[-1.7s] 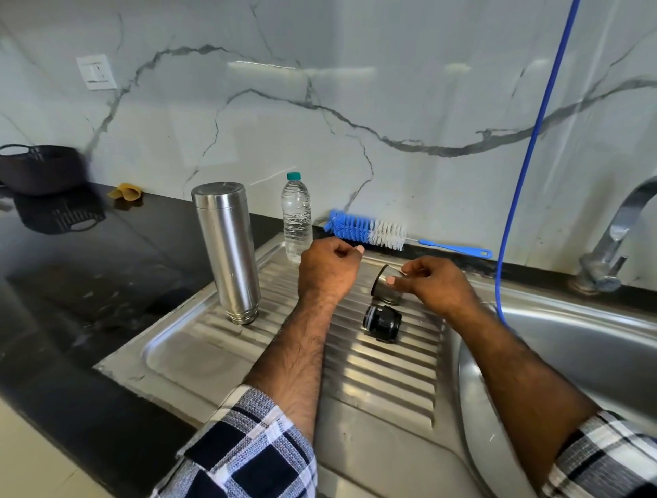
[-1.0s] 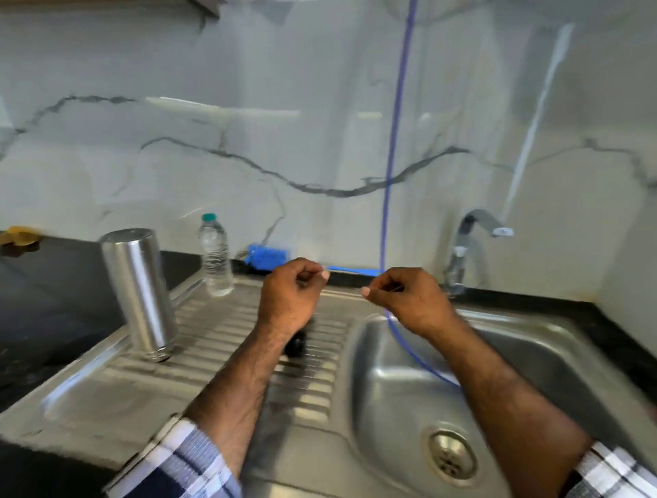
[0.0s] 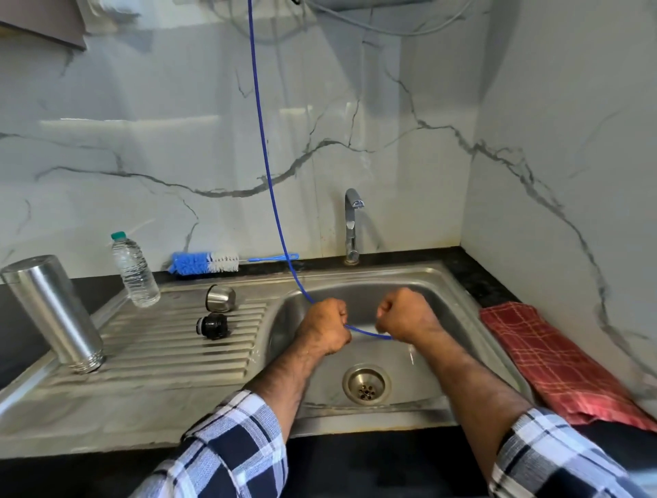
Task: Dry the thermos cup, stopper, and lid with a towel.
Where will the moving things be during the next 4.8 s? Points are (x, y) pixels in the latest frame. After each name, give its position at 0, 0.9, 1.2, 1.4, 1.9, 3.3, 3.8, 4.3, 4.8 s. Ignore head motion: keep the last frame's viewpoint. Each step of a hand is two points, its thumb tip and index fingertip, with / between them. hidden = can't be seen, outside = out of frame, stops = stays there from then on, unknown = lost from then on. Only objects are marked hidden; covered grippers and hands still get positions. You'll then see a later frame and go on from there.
stainless steel thermos body: (54, 313) (54, 313) (54, 313) (54, 313) (54, 313) (57, 324) (62, 281) (241, 279) (247, 291)
red checked towel: (554, 365) (531, 342) (526, 296) (463, 263) (294, 278) (128, 327) (136, 293) (247, 241) (275, 292)
left hand: (339, 337)/(341, 328) (479, 323)/(484, 326) (525, 278)/(529, 282) (452, 236)/(487, 239) (284, 269)/(305, 261) (73, 244)/(27, 236) (41, 212)/outside (188, 254)/(211, 277) (219, 254)/(247, 287)
right hand: (380, 326)/(382, 322) (527, 329)/(519, 337) (548, 269)/(513, 270) (497, 220)/(443, 225) (277, 273)/(260, 255) (157, 271)/(126, 290) (167, 234)/(135, 255) (214, 181)/(232, 197) (270, 234)/(281, 230)

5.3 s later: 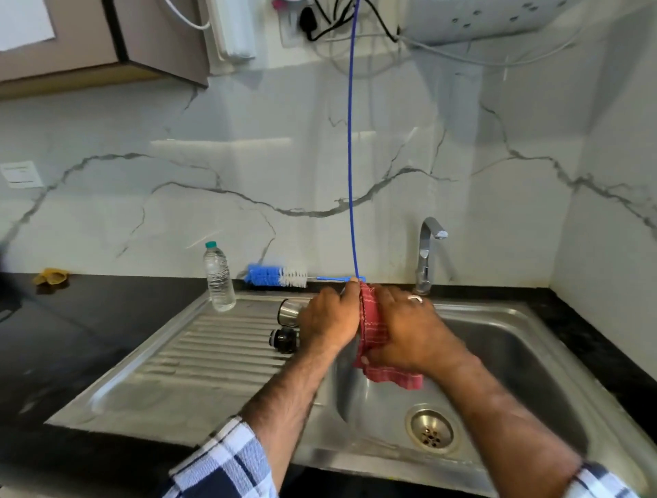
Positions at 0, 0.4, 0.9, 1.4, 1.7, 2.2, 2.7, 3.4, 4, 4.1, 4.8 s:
stainless steel thermos body: (362, 325) (396, 335) (393, 325) (371, 327) (359, 327) (369, 322) (362, 320) (377, 325) (411, 312) (412, 311) (404, 278)
red checked towel: (378, 339) (402, 366) (359, 327) (385, 337) (386, 363) (402, 343) (408, 335) (421, 316) (451, 303) (442, 298) (412, 342)
left hand: (353, 276)/(340, 300) (376, 293)/(367, 302) (339, 282)/(340, 308) (363, 293)/(357, 305) (347, 291)/(341, 307) (318, 282)/(322, 299) (317, 288)/(321, 302) (335, 315)/(345, 340) (375, 300)/(364, 316) (383, 303)/(375, 323) (351, 285)/(379, 318)
right hand: (366, 357)/(370, 297) (378, 360)/(376, 315) (360, 340)/(360, 291) (373, 353)/(378, 310) (365, 361)/(370, 318) (389, 356)/(386, 312) (404, 293)/(410, 295) (445, 279)/(440, 300) (481, 279)/(453, 283) (470, 276)/(439, 281) (395, 312)/(398, 305)

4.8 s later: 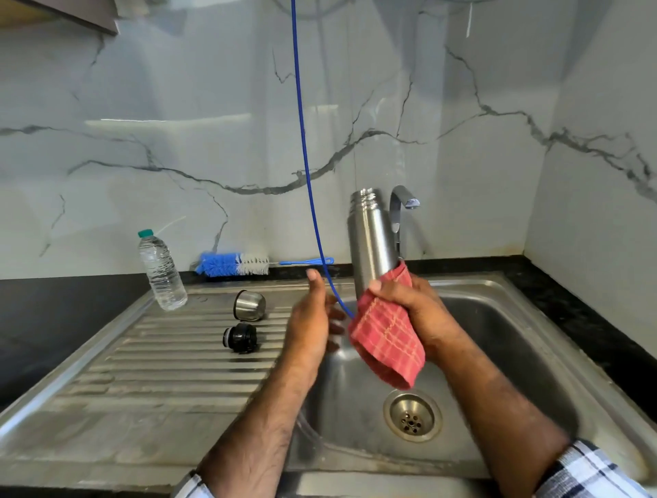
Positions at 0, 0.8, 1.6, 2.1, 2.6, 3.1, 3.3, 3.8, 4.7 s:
stainless steel thermos body: (374, 257) (325, 318) (334, 288) (349, 298) (334, 290) (349, 296) (359, 276) (420, 236) (348, 314)
red checked towel: (387, 331) (407, 373) (378, 301) (434, 308) (388, 316) (410, 308) (400, 290) (396, 311) (356, 357)
left hand: (312, 270)/(348, 305) (274, 260)/(272, 288) (276, 276)/(287, 295) (266, 258)/(277, 295) (264, 277)/(277, 290) (269, 266)/(289, 292) (285, 278)/(307, 292) (320, 263)/(357, 310) (325, 264)/(310, 286)
right hand: (365, 299)/(369, 289) (368, 359)/(362, 324) (389, 254)/(388, 251) (394, 282)/(387, 316) (381, 262)/(379, 252) (434, 243)/(397, 263) (451, 230)/(421, 240) (392, 256)/(396, 258) (308, 343)/(330, 270)

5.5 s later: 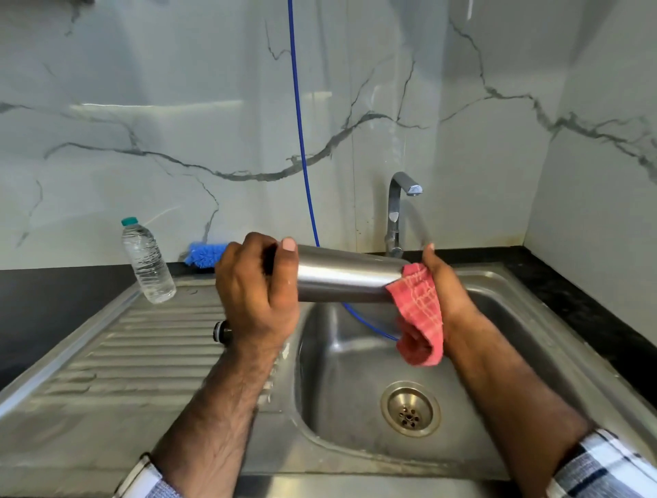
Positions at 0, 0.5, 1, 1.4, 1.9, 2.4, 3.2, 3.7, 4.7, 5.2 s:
stainless steel thermos body: (339, 275) (387, 254) (300, 252) (49, 242) hidden hidden (10, 362) stops
red checked towel: (418, 313) (423, 309) (429, 304) (400, 322) hidden hidden (343, 335) (283, 336) (386, 313) (363, 286)
black thermos stopper: (223, 332) (223, 332) (223, 332) (223, 332) (223, 332) (223, 332) (223, 332) (223, 332) (360, 289) (345, 282)
left hand: (281, 238)/(279, 261) (346, 252)/(326, 262) (212, 259)/(237, 274) (36, 303)/(131, 295) unknown

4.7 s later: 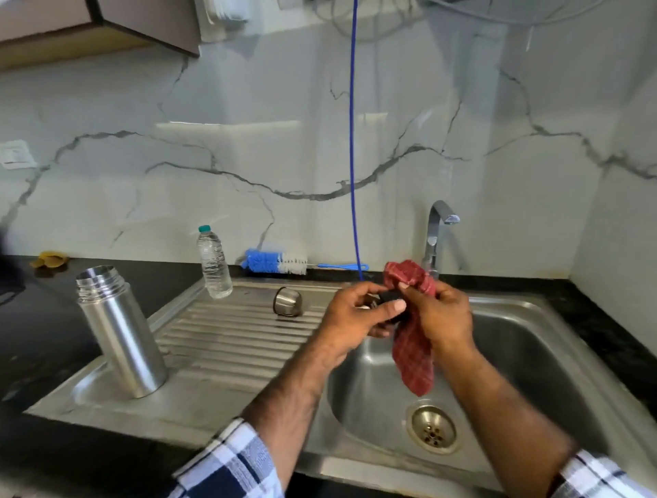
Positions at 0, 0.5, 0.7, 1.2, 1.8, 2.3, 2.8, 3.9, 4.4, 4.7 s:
red checked towel: (413, 329) (394, 302) (393, 341) (439, 336) (432, 307) (418, 341) (398, 316) (385, 308) (428, 307) (408, 310)
black thermos stopper: (390, 305) (378, 297) (381, 301) (409, 319) (382, 291) (391, 304) (367, 301) hidden (390, 307) (371, 300)
left hand: (401, 310)/(392, 298) (373, 295)/(378, 298) (378, 301)/(384, 300) (409, 329)/(410, 304) (375, 293)/(375, 285) (394, 302)/(386, 288) (378, 303)/(376, 287) (385, 302)/(395, 305) (408, 320)/(402, 287) (392, 320)/(384, 289)
right hand: (402, 284)/(403, 280) (399, 303)/(391, 278) (398, 302)/(390, 278) (414, 311)/(406, 318) (443, 291)/(422, 286) (415, 290)/(408, 294) (410, 285)/(390, 294) (401, 289)/(399, 287) (421, 290)/(409, 294) (397, 294)/(401, 291)

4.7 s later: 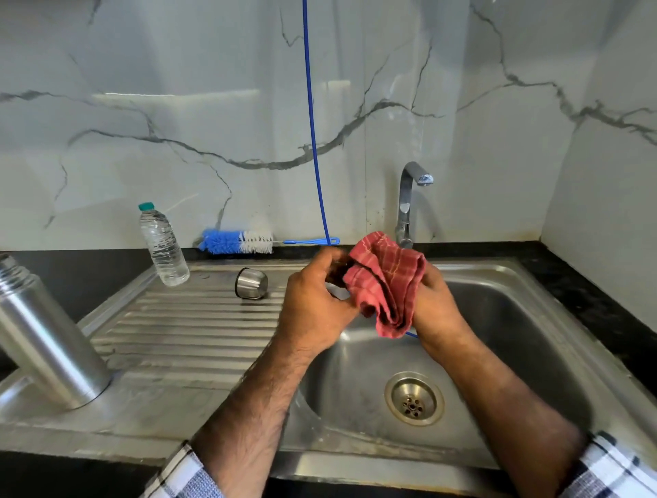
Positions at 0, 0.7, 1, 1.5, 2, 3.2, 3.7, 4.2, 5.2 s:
red checked towel: (385, 281) (395, 273) (398, 266) (369, 294) (408, 284) (380, 304) (387, 296) (395, 298) (381, 298)
black thermos stopper: (344, 273) (364, 261) (358, 269) (337, 282) (366, 287) (355, 265) (355, 273) (357, 269) (348, 270)
left hand: (368, 294)/(357, 260) (366, 279)/(351, 246) (370, 291)/(355, 252) (357, 294)/(369, 255) (380, 292)/(374, 253) (352, 275)/(367, 260) (364, 284)/(375, 265) (359, 276)/(370, 259) (354, 277)/(368, 258)
right hand: (372, 265)/(376, 261) (394, 258)/(383, 239) (407, 254)/(399, 233) (376, 266)/(375, 259) (402, 255)/(389, 258) (385, 280)/(379, 271) (388, 253)/(377, 268) (386, 272)/(376, 268) (384, 266)/(374, 270)

